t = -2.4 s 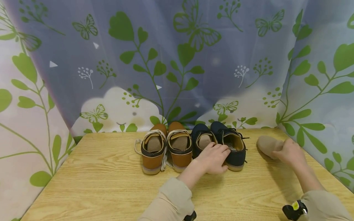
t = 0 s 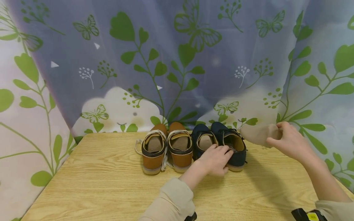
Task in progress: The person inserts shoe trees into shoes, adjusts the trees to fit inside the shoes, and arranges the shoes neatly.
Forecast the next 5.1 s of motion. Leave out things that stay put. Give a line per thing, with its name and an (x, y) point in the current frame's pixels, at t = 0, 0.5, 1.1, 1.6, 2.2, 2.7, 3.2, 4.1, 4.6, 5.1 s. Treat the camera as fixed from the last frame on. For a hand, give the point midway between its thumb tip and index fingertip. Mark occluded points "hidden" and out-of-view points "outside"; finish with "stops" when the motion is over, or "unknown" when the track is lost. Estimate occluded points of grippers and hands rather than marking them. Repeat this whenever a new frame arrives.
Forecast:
beige shoe tree: (261, 134) (253, 137) (247, 141) (244, 141) (243, 140) (242, 140) (241, 140) (239, 139) stops
right hand: (267, 131) (260, 132) (254, 134) (251, 134) (248, 134) (247, 134) (245, 134) (243, 135) (242, 134) (240, 134)

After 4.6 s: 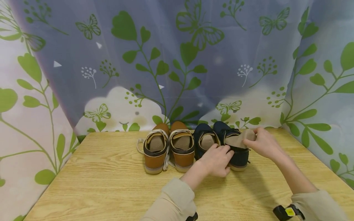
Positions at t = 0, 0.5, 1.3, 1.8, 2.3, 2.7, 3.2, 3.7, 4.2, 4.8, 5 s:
right hand: (244, 134) (243, 134) (240, 134) (239, 134) (238, 134) (237, 134) stops

